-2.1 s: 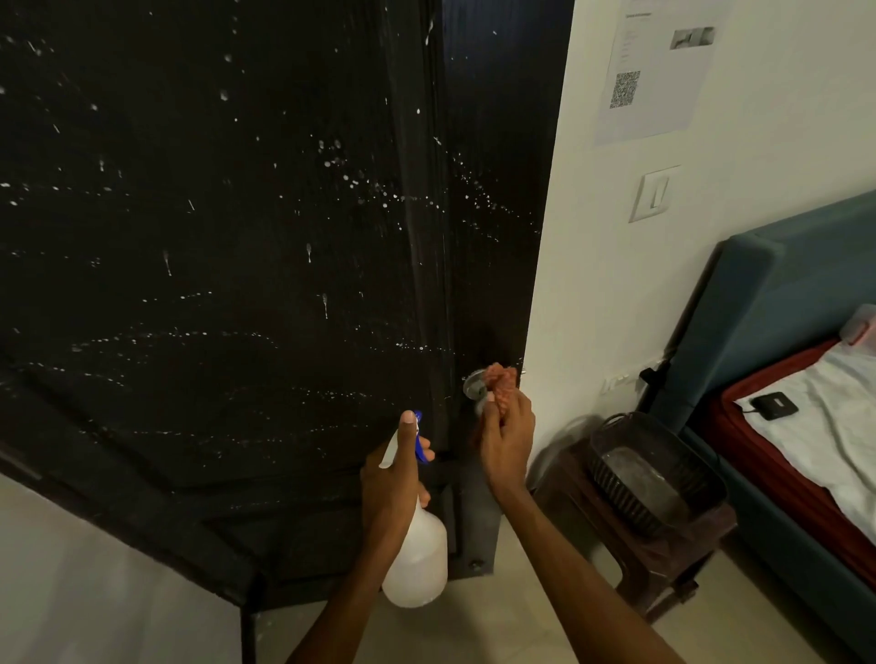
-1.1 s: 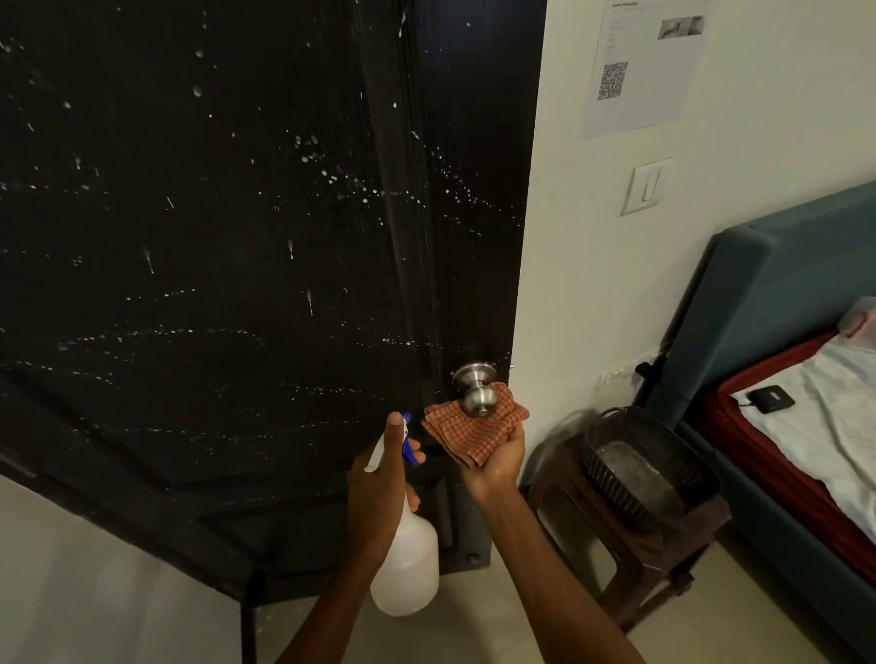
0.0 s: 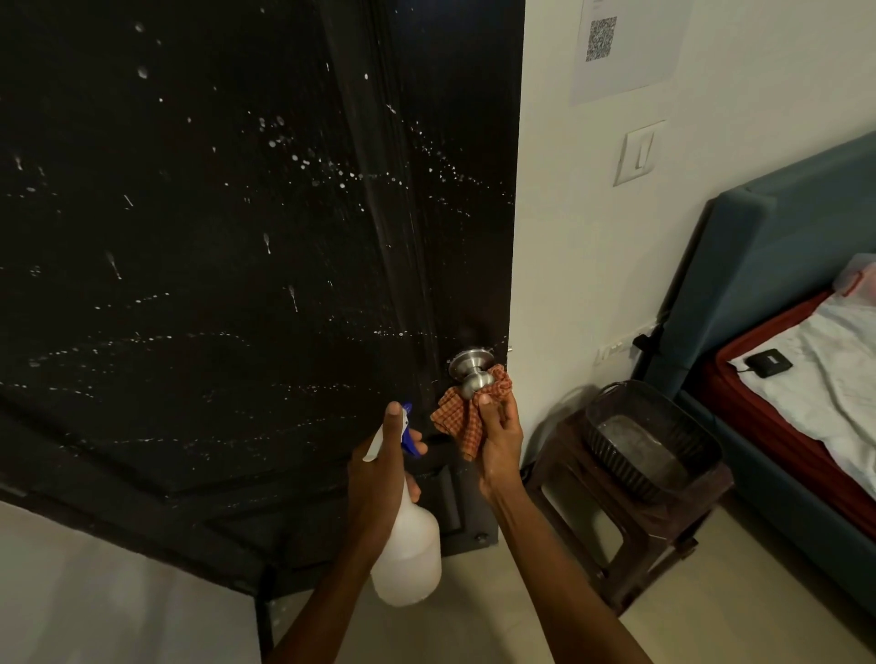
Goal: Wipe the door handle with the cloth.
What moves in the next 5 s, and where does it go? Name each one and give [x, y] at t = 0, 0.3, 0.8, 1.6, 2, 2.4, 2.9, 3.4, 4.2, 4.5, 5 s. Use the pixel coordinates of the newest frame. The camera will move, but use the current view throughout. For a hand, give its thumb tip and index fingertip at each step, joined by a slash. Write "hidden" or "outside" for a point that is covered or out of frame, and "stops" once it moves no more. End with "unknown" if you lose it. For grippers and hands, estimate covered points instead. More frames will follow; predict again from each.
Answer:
white spray bottle with blue trigger: [407, 539] [410, 535] [422, 533] [413, 528] [412, 528] [410, 522] [404, 523] [399, 506] [375, 517] [380, 512] [400, 495]
orange checked cloth: [468, 415] [469, 411] [473, 408] [494, 340] [493, 370] [470, 348] [466, 343] [456, 393] [426, 372] [502, 375] [469, 344]
left hand: [391, 408]/[416, 436] [395, 407]/[420, 433] [406, 405]/[431, 431] [389, 400]/[415, 424] [386, 400]/[414, 424] [381, 399]/[408, 420] [372, 402]/[400, 422] [360, 391]/[390, 406] [332, 400]/[367, 420] [339, 398]/[373, 417] [364, 383]/[394, 403]
right hand: [484, 402]/[495, 387] [488, 402]/[492, 384] [481, 410]/[497, 383] [493, 361]/[497, 338] [502, 368]/[495, 360] [436, 392]/[440, 372] [445, 384]/[444, 360] [488, 381]/[466, 369] [446, 380]/[436, 360] [507, 377]/[497, 362] [445, 390]/[445, 366]

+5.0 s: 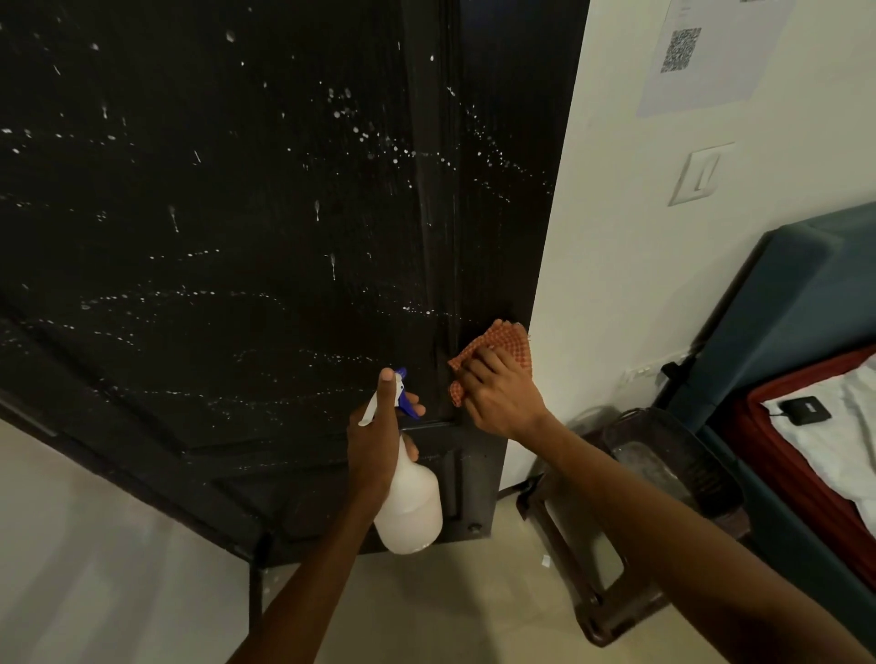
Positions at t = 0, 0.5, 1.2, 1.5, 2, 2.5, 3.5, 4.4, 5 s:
white spray bottle with blue trigger: [409, 494] [414, 493] [423, 503] [421, 511] [422, 514] [416, 501] [427, 499] [435, 466] [421, 439]
orange checked cloth: [495, 350] [484, 348] [492, 345] [503, 395] [493, 345] [490, 339] [517, 386] [490, 324] [514, 330]
left hand: [388, 377]/[414, 401] [392, 376]/[416, 395] [401, 383]/[425, 404] [399, 389]/[423, 407] [395, 392]/[422, 409] [390, 378]/[417, 397] [401, 378]/[426, 397] [409, 350]/[432, 371] [395, 320]/[420, 346]
right hand: [466, 394]/[468, 369] [471, 387]/[465, 355] [478, 369]/[474, 342] [531, 381]/[509, 379] [469, 373]/[471, 345] [466, 375]/[466, 346] [536, 378]/[521, 369] [476, 350]/[480, 320] [526, 325]/[517, 314]

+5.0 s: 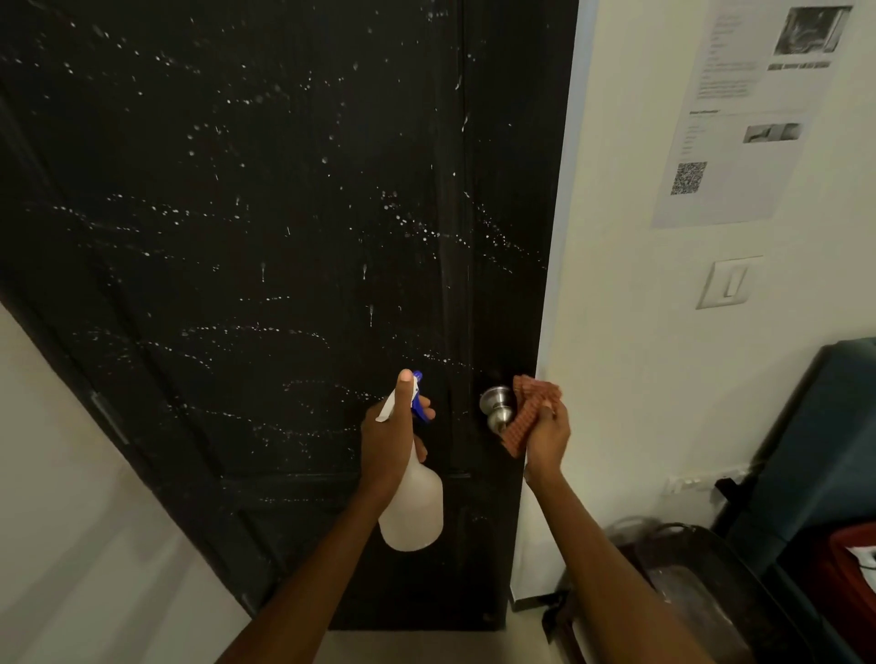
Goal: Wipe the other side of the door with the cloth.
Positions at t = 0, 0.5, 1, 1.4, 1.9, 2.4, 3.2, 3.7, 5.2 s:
white spray bottle with blue trigger: [412, 494] [386, 342] outside outside outside outside outside outside outside
orange checked cloth: [528, 409] [549, 217] outside outside outside outside outside outside outside
dark wooden door with metal knob: [322, 274] [322, 274] [322, 274] [322, 274] [322, 274] outside outside outside outside
left hand: [404, 379]/[427, 408] [363, 184]/[402, 231] outside outside outside outside outside outside outside
right hand: [540, 406]/[533, 394] [561, 211]/[571, 185] outside outside outside outside outside outside outside

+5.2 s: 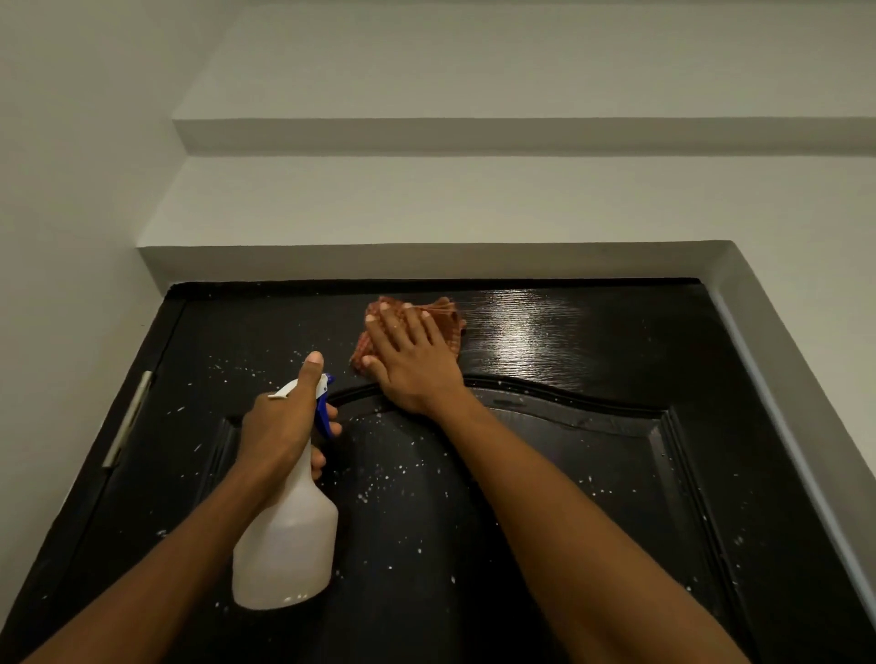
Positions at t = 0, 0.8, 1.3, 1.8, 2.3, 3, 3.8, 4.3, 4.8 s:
white spray bottle with blue trigger: [286, 527] [255, 523] [163, 468] [85, 539] [50, 535] [77, 505] outside outside outside
orange checked cloth: [408, 331] [512, 355] [407, 343] [244, 359] [395, 348] [335, 312] [200, 330] [176, 427] [212, 413]
left hand: [316, 355]/[331, 403] [307, 346]/[312, 395] [191, 310]/[219, 369] [101, 363]/[142, 412] [93, 353]/[130, 401] [109, 337]/[145, 382] [62, 364]/[95, 410] [5, 414]/[46, 467] [10, 441]/[46, 505]
right hand: [371, 354]/[378, 312] [464, 348]/[501, 315] [357, 343]/[392, 309] [185, 384]/[210, 337] [344, 345]/[380, 314] [290, 327]/[315, 286] [149, 352]/[163, 314] [142, 459]/[143, 413] [156, 442]/[179, 390]

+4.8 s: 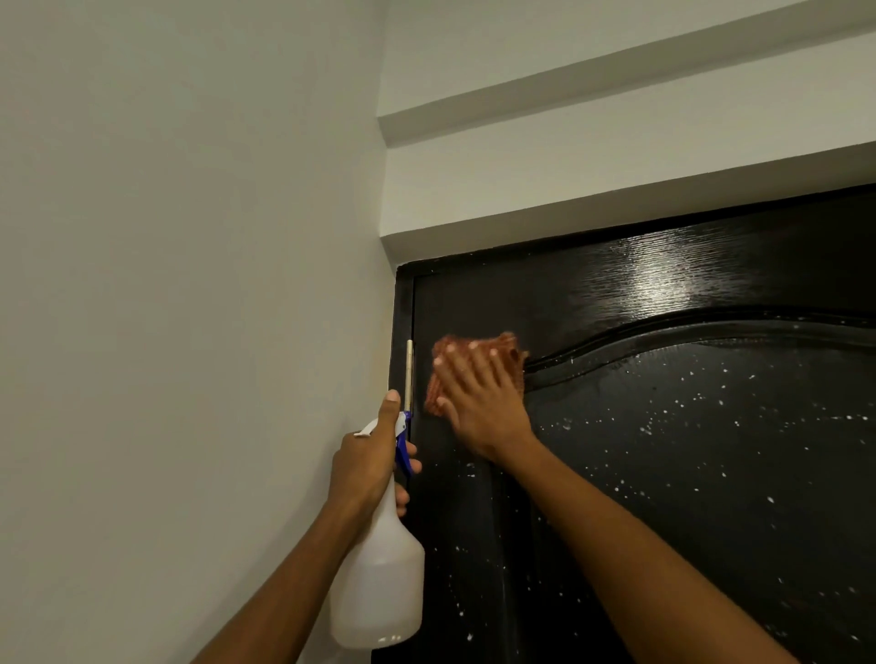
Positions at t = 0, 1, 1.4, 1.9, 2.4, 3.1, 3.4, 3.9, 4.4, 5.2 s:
white spray bottle with blue trigger: [378, 565] [412, 618] [433, 570] [465, 486] [424, 518] [438, 531] [430, 545] [427, 546] [510, 535] [572, 508]
orange checked cloth: [476, 370] [506, 412] [638, 382] [643, 412] [534, 398] [529, 407] [552, 395] [529, 408] [665, 365] [660, 364]
left hand: [389, 395]/[408, 443] [425, 430]/[436, 479] [446, 394]/[459, 442] [475, 337]/[490, 392] [450, 364]/[460, 415] [456, 375]/[465, 421] [452, 386]/[463, 435] [451, 382]/[461, 434] [529, 372]/[543, 424] [591, 340]/[602, 401]
right hand: [441, 396]/[444, 353] [490, 437]/[479, 393] [596, 387]/[628, 351] [587, 413]/[618, 377] [500, 415]/[500, 377] [492, 414]/[500, 374] [517, 407]/[519, 373] [490, 420]/[498, 378] [626, 373]/[625, 338] [631, 377]/[613, 339]

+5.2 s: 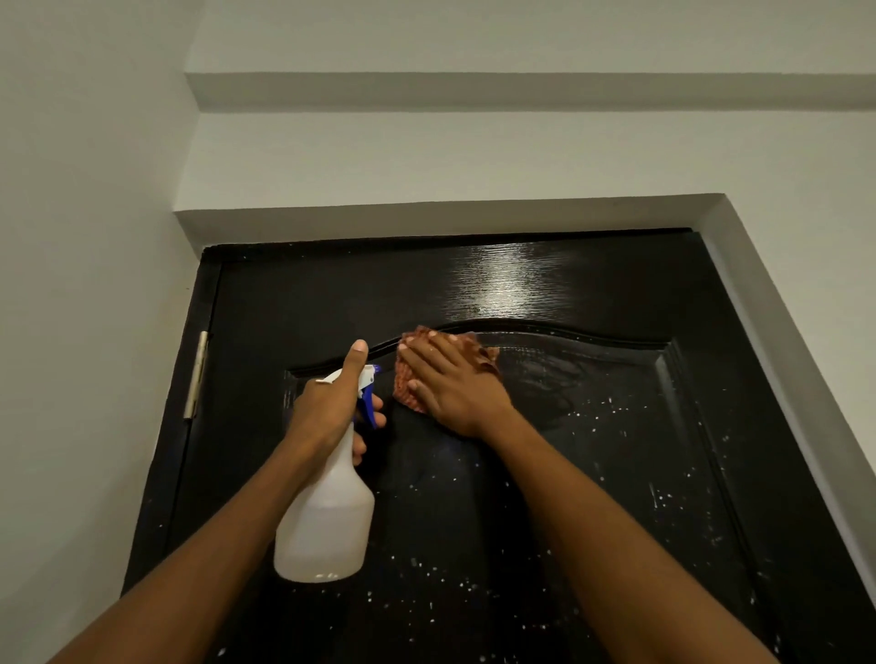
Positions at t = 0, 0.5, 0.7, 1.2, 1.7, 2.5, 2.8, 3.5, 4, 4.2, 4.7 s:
white spray bottle with blue trigger: [326, 508] [404, 499] [420, 492] [451, 505] [344, 522] [527, 541] [572, 517] [626, 505] [637, 517] [651, 518] [632, 513]
orange checked cloth: [443, 367] [653, 398] [591, 378] [657, 397] [450, 369] [683, 385] [722, 372] [719, 390] [755, 427] [775, 472] [703, 341]
left hand: [361, 344]/[376, 402] [433, 336]/[447, 395] [446, 332]/[458, 389] [470, 338]/[479, 397] [371, 338]/[377, 391] [532, 367]/[547, 423] [583, 353]/[591, 409] [638, 341]/[645, 401] [644, 354]/[652, 410] [662, 352]/[669, 412] [633, 356]/[645, 413]
right hand: [416, 379]/[409, 342] [613, 371]/[639, 354] [536, 362]/[551, 338] [620, 378]/[638, 357] [405, 387]/[405, 353] [652, 393]/[648, 355] [685, 354]/[700, 326] [679, 366]/[699, 334] [715, 408]/[739, 376] [724, 471]/[734, 425] [667, 345]/[676, 310]

